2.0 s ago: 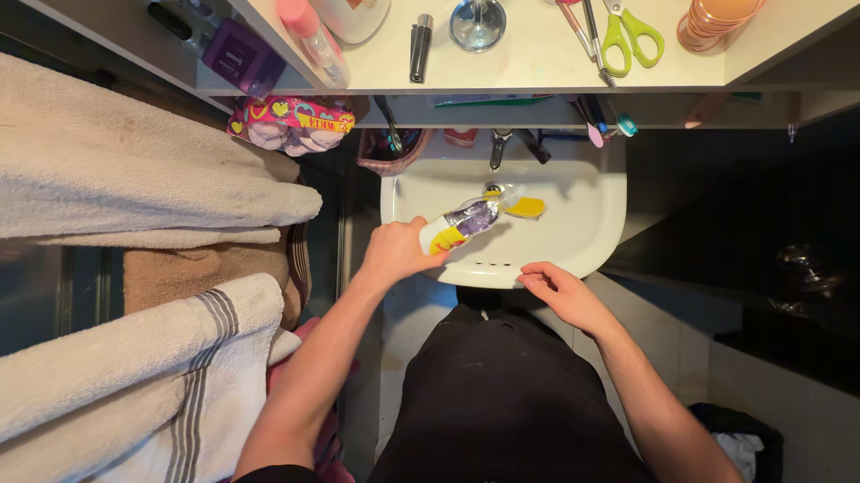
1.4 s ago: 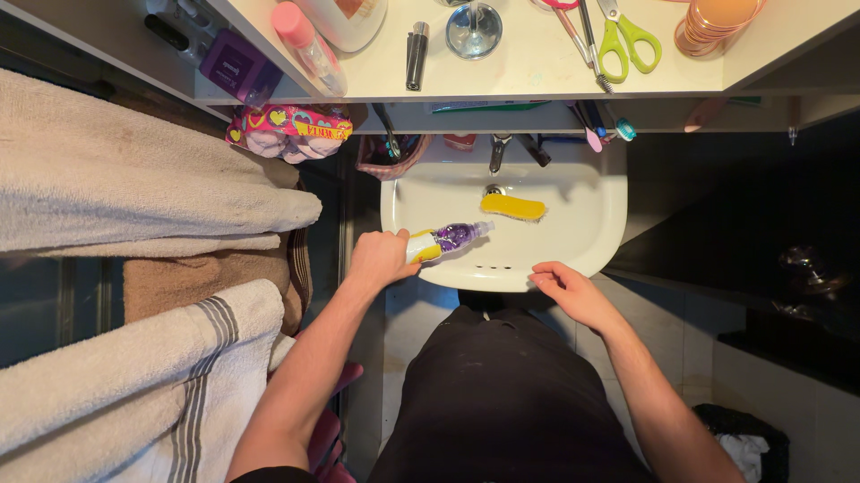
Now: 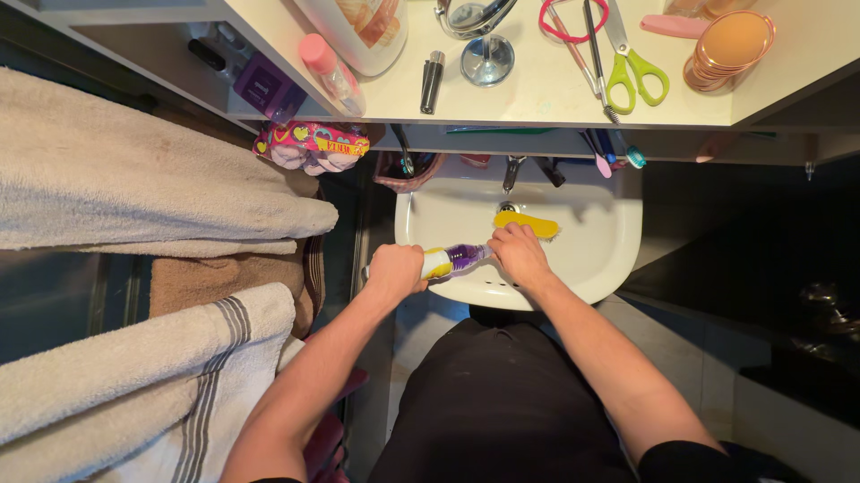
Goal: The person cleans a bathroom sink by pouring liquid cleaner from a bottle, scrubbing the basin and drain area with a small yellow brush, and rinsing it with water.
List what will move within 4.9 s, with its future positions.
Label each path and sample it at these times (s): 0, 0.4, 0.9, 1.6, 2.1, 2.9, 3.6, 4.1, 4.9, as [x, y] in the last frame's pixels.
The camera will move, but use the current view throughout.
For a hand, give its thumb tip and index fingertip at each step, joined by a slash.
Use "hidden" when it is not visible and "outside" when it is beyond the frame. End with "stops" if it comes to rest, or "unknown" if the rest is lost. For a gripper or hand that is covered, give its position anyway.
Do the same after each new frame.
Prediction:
clear cleaner bottle with yellow label: [437, 262] [423, 265] [424, 261] [475, 265] [483, 269] [554, 232] [603, 69] [629, 22] outside
left hand: [420, 284]/[410, 263] [409, 285]/[401, 265] [411, 289]/[389, 272] [480, 294]/[470, 262] [493, 300]/[487, 267] [536, 296]/[533, 225] [563, 161]/[507, 57] [548, 145]/[529, 81] [506, 207]/[505, 170]
right hand: [494, 259]/[492, 249] [515, 262]/[520, 220] [505, 244]/[514, 228] [497, 242]/[489, 225] [505, 250]/[506, 234] [542, 292]/[566, 208] [589, 131]/[630, 32] [606, 61]/outside [532, 241]/[544, 216]

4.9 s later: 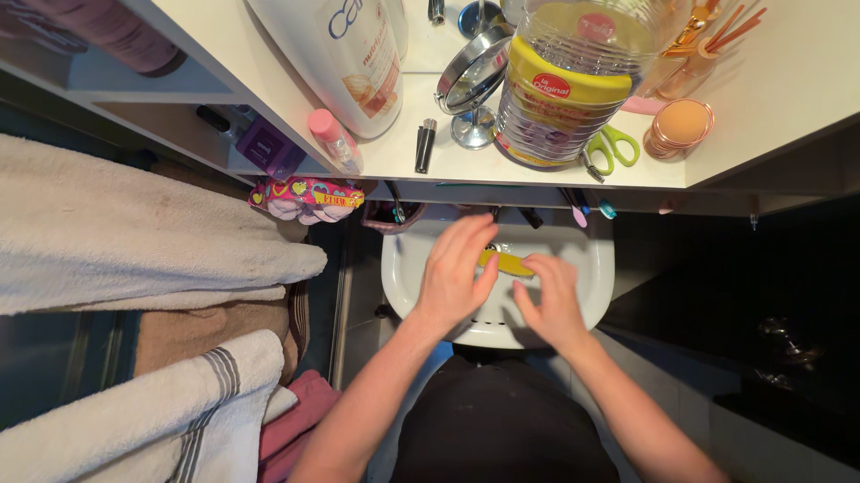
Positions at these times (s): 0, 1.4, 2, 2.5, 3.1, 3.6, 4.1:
small yellow scrub brush: [508, 263] [507, 257] [510, 257] [493, 265] stops
left hand: [494, 258]/[492, 226] [461, 300]/[454, 267] [452, 303]/[445, 274] [443, 314]/[435, 285] stops
right hand: [518, 285]/[528, 263] [523, 278]/[517, 257] [520, 284]/[516, 263] [501, 288]/[503, 265] [509, 294]/[506, 265] [505, 294]/[504, 267] [497, 284]/[501, 268]

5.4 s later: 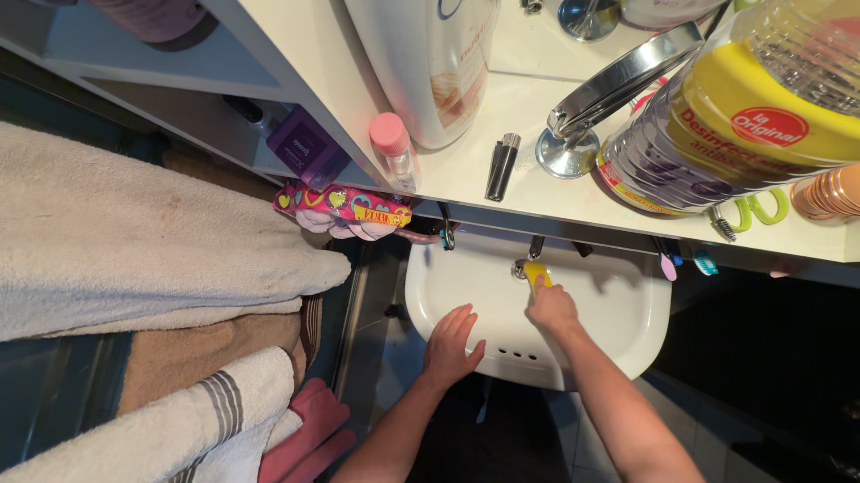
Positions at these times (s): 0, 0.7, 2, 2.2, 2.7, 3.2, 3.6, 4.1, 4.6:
small yellow scrub brush: [537, 276] [522, 277] [596, 314] [583, 296] [587, 289] [604, 296] [523, 311] [581, 302] [580, 303]
right hand: [537, 305]/[544, 278] [519, 304]/[531, 279] [591, 333]/[599, 318] [578, 316]/[587, 295] [586, 314]/[589, 289] [612, 326]/[607, 296] [532, 330]/[525, 307] [594, 328]/[584, 299] [587, 330]/[581, 301]

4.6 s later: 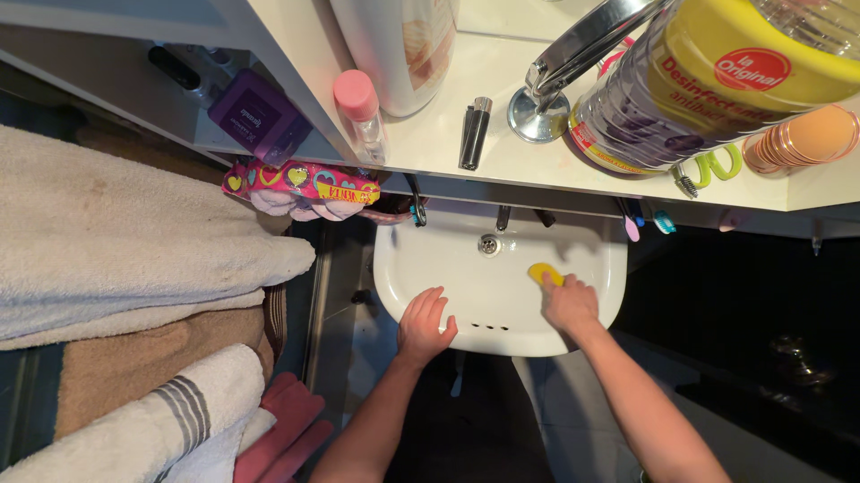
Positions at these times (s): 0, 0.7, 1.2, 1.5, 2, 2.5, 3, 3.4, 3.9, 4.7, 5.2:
small yellow scrub brush: [546, 276] [543, 284] [541, 289] [531, 280] [521, 282] [525, 274] [505, 269] [500, 264] [530, 271] [502, 264] [504, 270]
pink striped makeup pouch: [390, 213] [390, 213] [390, 213] [390, 213] [390, 213] [394, 213] [376, 204] [421, 255] [446, 286] [433, 158] [492, 95]
left hand: [450, 318]/[444, 300] [516, 284]/[521, 252] [554, 259]/[554, 227] [512, 258]/[511, 241] [481, 201]/[468, 200] [409, 224]/[363, 201] [383, 207]/[377, 197] [401, 269]/[384, 282] [419, 334]/[394, 333] [402, 239]/[374, 239] [465, 146]/[446, 141]
right hand: [554, 301]/[547, 275] [505, 302]/[504, 285] [534, 306]/[532, 295] [534, 303]/[531, 282] [523, 307]/[524, 281] [521, 298]/[524, 274] [508, 296]/[505, 266] [501, 287]/[500, 258] [533, 296]/[531, 267] [507, 283]/[503, 259] [509, 290]/[505, 265]

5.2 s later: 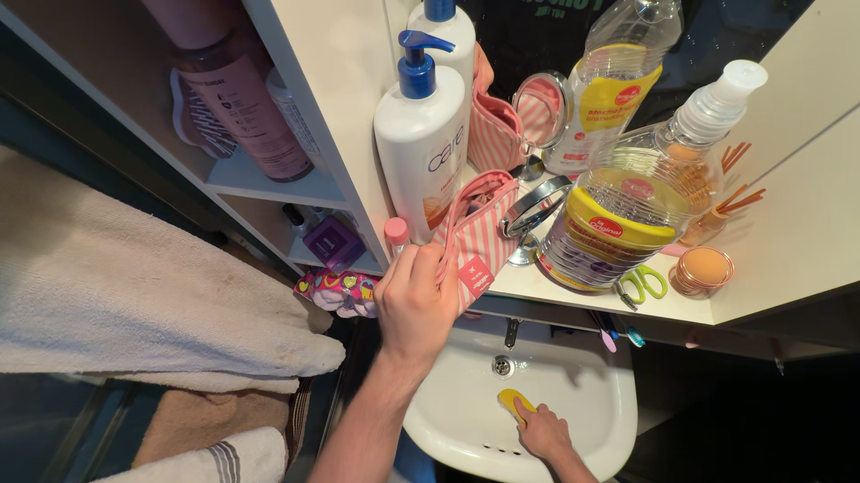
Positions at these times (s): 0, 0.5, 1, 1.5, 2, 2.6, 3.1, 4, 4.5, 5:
small yellow scrub brush: [516, 404] [517, 400] [557, 382] [528, 398] [496, 386] [502, 382] [474, 407] [519, 400] [507, 376] [499, 380]
pink striped makeup pouch: [477, 239] [469, 244] [457, 251] stops
left hand: [453, 258]/[441, 254] [469, 293]/[430, 252] [429, 376]/[372, 349] [426, 394]/[419, 376] [431, 399]/[429, 387] [428, 400]/[426, 389] [458, 405]/[456, 380] [472, 415]/[462, 384] [468, 413]/[459, 386] [467, 408]/[460, 387]
right hand: [522, 425]/[517, 399] [523, 421]/[518, 396] [559, 406]/[556, 378] [538, 422]/[529, 394] [492, 412]/[496, 385] [501, 406]/[505, 380] [479, 428]/[475, 400] [527, 424]/[519, 397] [507, 400]/[509, 373] [493, 405]/[501, 377]

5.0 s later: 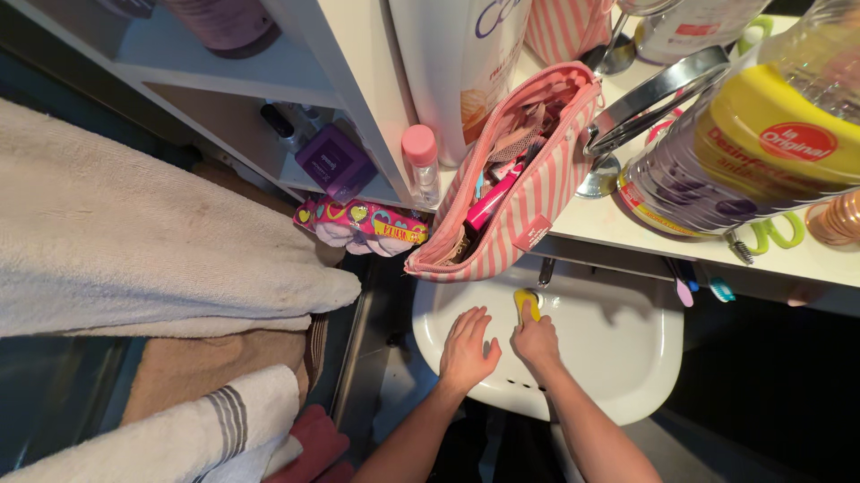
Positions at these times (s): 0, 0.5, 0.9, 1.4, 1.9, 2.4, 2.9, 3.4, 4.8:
small yellow scrub brush: [527, 306] [492, 314] [461, 322] [477, 310] [531, 303] [548, 339] [467, 340] [519, 372] [545, 332]
left hand: [494, 342]/[488, 320] [445, 329]/[421, 308] [439, 324]/[417, 304] [446, 327]/[423, 309] [446, 327]/[423, 307] [445, 329]/[424, 309] [446, 332]/[426, 311] [446, 331]/[424, 311] [522, 310]/[525, 288]
right hand: [518, 329]/[528, 303] [461, 287]/[458, 282] [465, 347]/[461, 316] [469, 312]/[475, 292] [526, 322]/[536, 295] [562, 361]/[542, 335] [476, 362]/[472, 336] [534, 391]/[514, 366] [543, 346]/[551, 321]

